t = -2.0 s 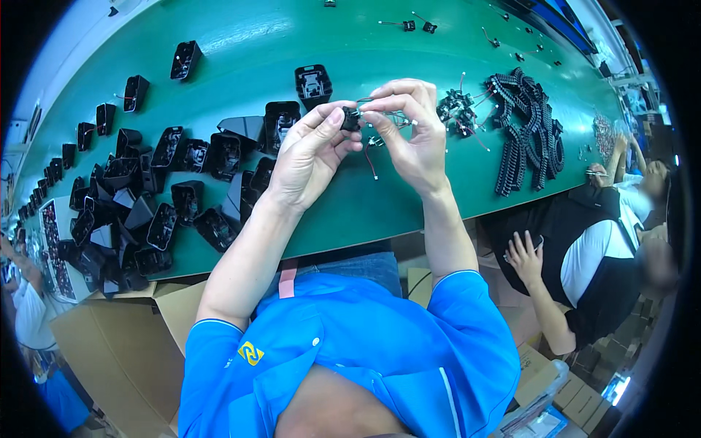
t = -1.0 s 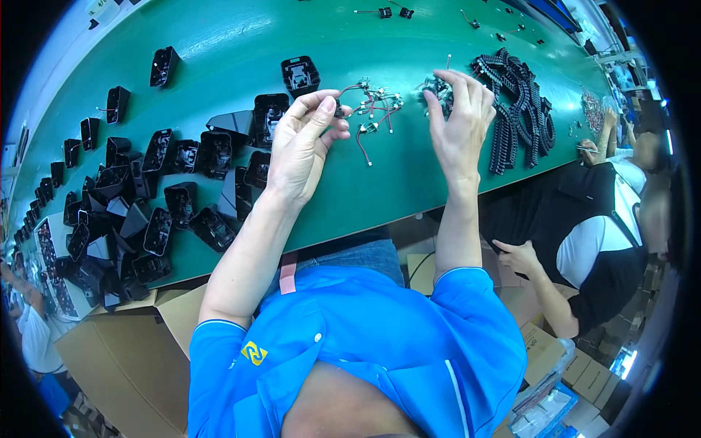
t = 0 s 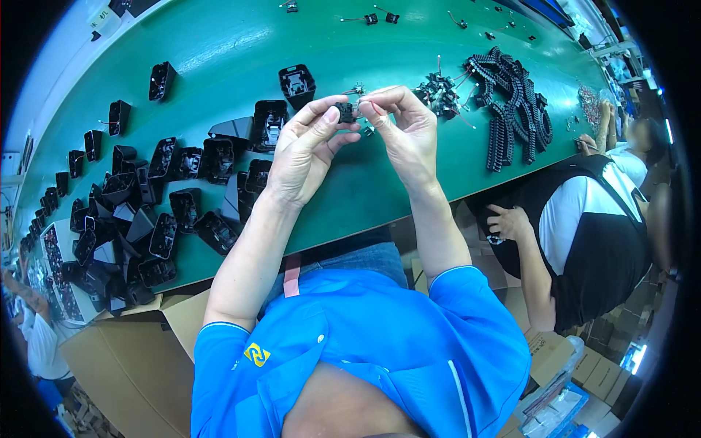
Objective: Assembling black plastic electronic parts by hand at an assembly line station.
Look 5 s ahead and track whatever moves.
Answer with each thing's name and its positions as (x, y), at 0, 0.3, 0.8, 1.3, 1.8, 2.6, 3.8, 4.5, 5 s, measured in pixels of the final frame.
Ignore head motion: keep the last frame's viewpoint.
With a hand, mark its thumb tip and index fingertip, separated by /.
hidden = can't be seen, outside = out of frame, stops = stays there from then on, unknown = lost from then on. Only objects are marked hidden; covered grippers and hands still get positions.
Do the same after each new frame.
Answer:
small black wired module: (345, 113) (345, 113) (345, 116) (352, 125) (444, 88) hidden hidden hidden hidden
right hand: (362, 108)/(365, 102) (359, 104)/(365, 103) (349, 112)/(360, 109) (346, 126)/(356, 119) (437, 95)/(446, 91) (354, 106)/(361, 100) (351, 109)/(361, 74) (350, 116)/(350, 109) (346, 120)/(350, 115)

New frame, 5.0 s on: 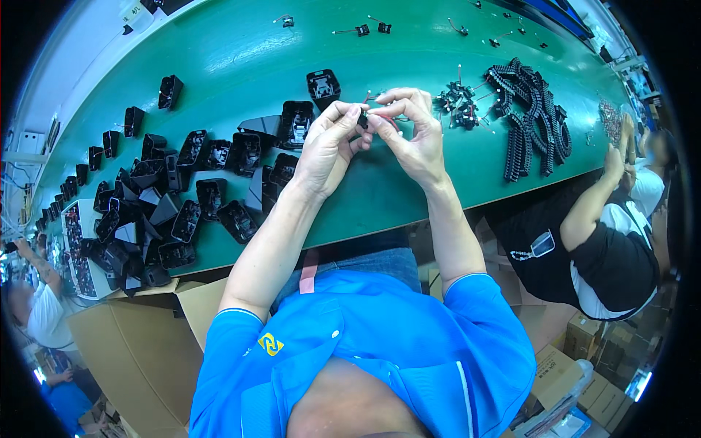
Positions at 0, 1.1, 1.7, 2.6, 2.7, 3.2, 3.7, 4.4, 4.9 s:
black switch module with short wire: (287, 22) (287, 22) (287, 22) (287, 22) (287, 22) (287, 22) (290, 15) (294, 6) (286, 23)
left hand: (353, 109)/(363, 108) (376, 135)/(375, 100) (333, 168)/(338, 128) (176, 275)/(172, 262) (172, 274)/(168, 261) (189, 260)/(182, 254) (170, 250)/(161, 243) (227, 326)/(215, 332) (159, 325)/(152, 321)
right hand: (369, 123)/(372, 119) (413, 132)/(417, 106) (365, 45)/(368, 19) (387, 28)/(383, 23) (389, 25)/(385, 21) (355, 33)/(358, 21) (268, 26)/(261, 11) (289, 11)/(287, 3) (281, 24)/(282, 23)

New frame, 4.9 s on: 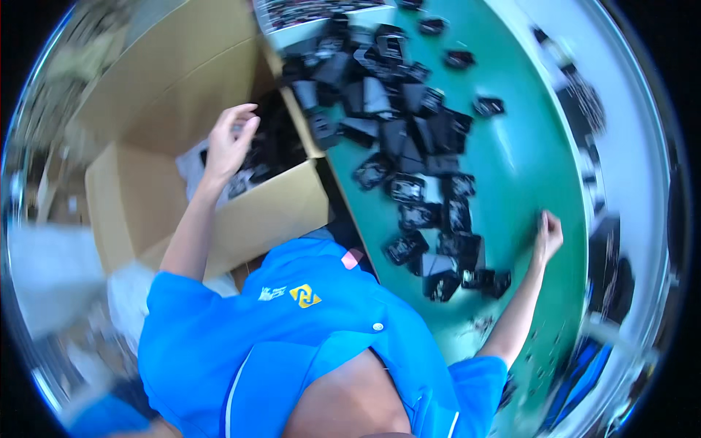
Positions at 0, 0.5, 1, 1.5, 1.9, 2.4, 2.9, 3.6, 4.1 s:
black switch module with short wire: (543, 218) (526, 253) (515, 285) (515, 290) (514, 292) (515, 286) (490, 286) stops
black plastic housing: (496, 284) (496, 284) (496, 284) (488, 279) (485, 279) (499, 256) (496, 215) (483, 211) hidden
small white block: hidden (509, 371) (509, 371) (509, 371) (509, 371) (509, 371) (509, 371) (500, 363) (540, 345)
left hand: (254, 123)/(254, 110) (410, 190)/(429, 185) (469, 256)/(489, 252) (477, 282)/(502, 276) (474, 286)/(498, 282) (493, 273)/(516, 258) (498, 236)/(505, 210) (491, 228)/(504, 198) (542, 257)/(543, 249)
right hand: (543, 215)/(544, 212) (525, 258)/(528, 257) (515, 293)/(517, 291) (512, 296)/(515, 297) (512, 296)/(516, 296) (513, 292)/(516, 293) (497, 303)/(516, 298) (499, 369)/(506, 365) (531, 354)/(546, 348)

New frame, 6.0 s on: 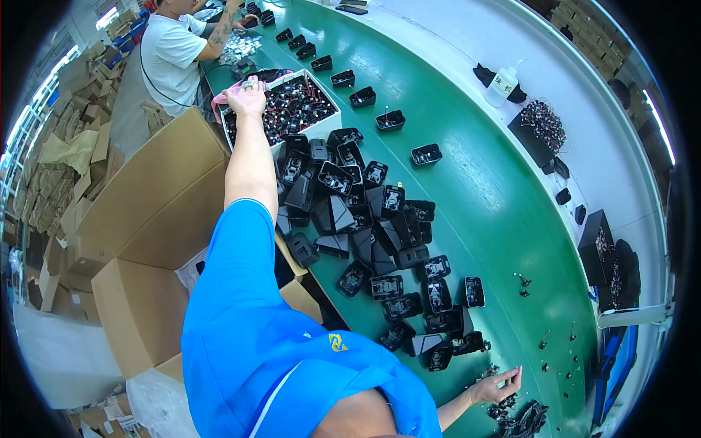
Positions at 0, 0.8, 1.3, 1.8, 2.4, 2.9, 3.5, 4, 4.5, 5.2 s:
black plastic housing: (473, 291) (473, 291) (473, 291) (473, 291) (473, 291) (473, 291) (473, 291) (469, 296) (489, 283) (448, 276)
left hand: (222, 88)/(248, 79) (223, 86)/(247, 79) (249, 84)/(250, 78) (252, 74)/(256, 70) (260, 38)/(262, 36) (244, 28)/(243, 28) (322, 35)/(333, 29) (468, 288)/(479, 288) (482, 271)/(492, 274) (443, 264)/(457, 261)

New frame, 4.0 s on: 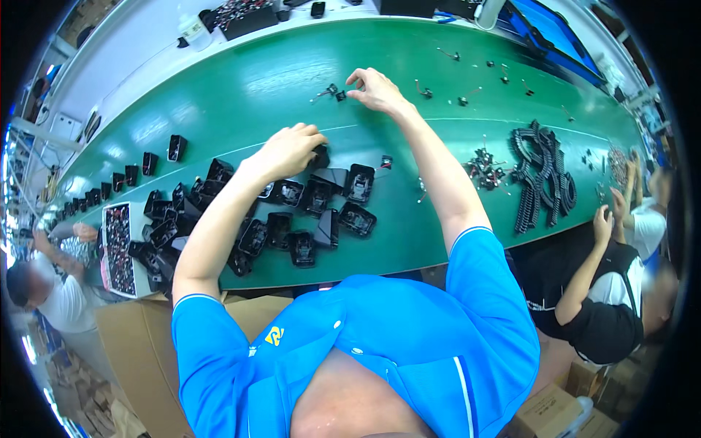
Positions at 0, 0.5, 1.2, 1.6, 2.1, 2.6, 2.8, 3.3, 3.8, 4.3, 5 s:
black switch module with short wire: (387, 162) (386, 160) (379, 156) (298, 172) (252, 177) (212, 182) (198, 184) hidden hidden hidden hidden
black plastic housing: (318, 157) (276, 143) (253, 181) (243, 186) (242, 186) (220, 180) (157, 183) (185, 138) (170, 149) stops
black plastic housing: (214, 173) (214, 173) (214, 173) (214, 173) (214, 173) (214, 173) (214, 173) (214, 173) (229, 169) (222, 142) (221, 161)
black switch module with wire: (341, 96) (341, 96) (341, 96) (341, 96) (341, 96) (341, 96) (341, 96) (341, 96) (326, 97) (311, 97) (282, 87)
left hand: (311, 153)/(321, 141) (272, 142)/(286, 130) (256, 176)/(265, 159) (246, 176)/(255, 149) (266, 187)/(258, 158) (257, 193)/(248, 160) (186, 185)/(199, 164) (194, 186)/(187, 174) (227, 174)/(223, 166) (216, 139)/(218, 132) (209, 164)/(226, 141)
right hand: (356, 89)/(354, 82) (396, 161)/(393, 152) (390, 160)/(383, 153) (313, 166)/(306, 161) (296, 195)/(286, 192) (275, 187)/(269, 179) (210, 195)/(201, 178) (204, 148)/(205, 134) (260, 104)/(262, 89) (309, 91)/(313, 82) (303, 85)/(306, 82)

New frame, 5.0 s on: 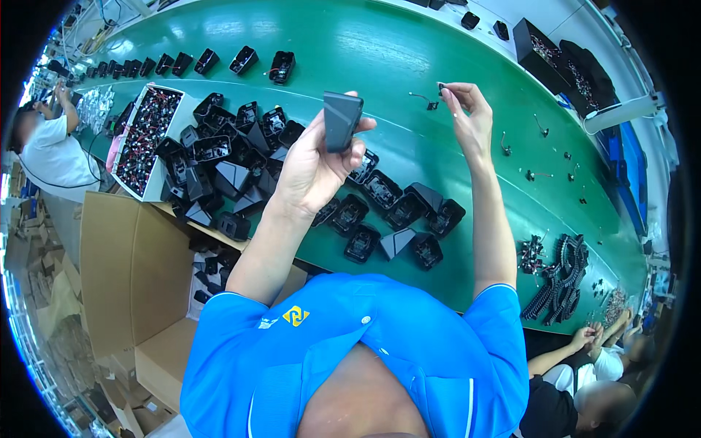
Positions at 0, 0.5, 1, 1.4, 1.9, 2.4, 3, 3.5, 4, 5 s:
black plastic housing: (341, 120) (364, 132) (382, 147) (328, 130) (306, 71) (300, 70) stops
black plastic housing: (274, 120) (274, 120) (274, 120) (274, 120) (277, 120) (279, 119) (263, 87) (251, 130) (351, 144) (375, 143)
black switch module with wire: (441, 89) (364, 141) hidden hidden hidden hidden hidden hidden hidden hidden
black switch module with wire: (432, 105) (432, 105) (432, 105) (432, 105) (432, 105) (432, 105) (422, 110) (419, 115) (333, 156) (364, 173)
left hand: (322, 114)/(352, 100) (331, 121)/(351, 92) (380, 166)/(370, 115) (340, 142)/(343, 113) (275, 110)/(276, 93) (276, 124)/(287, 114) (257, 96)/(262, 72) (247, 126)/(260, 104) (334, 138)/(343, 103) (361, 172)/(364, 131)
right hand: (444, 93)/(446, 91) (366, 154)/(364, 149) (385, 161)/(386, 152) (350, 158)/(351, 135) (309, 87)/(316, 75) (331, 77)/(340, 62) (417, 114)/(425, 112) (422, 116)/(426, 113) (375, 162)/(373, 154) (373, 172)/(381, 163)

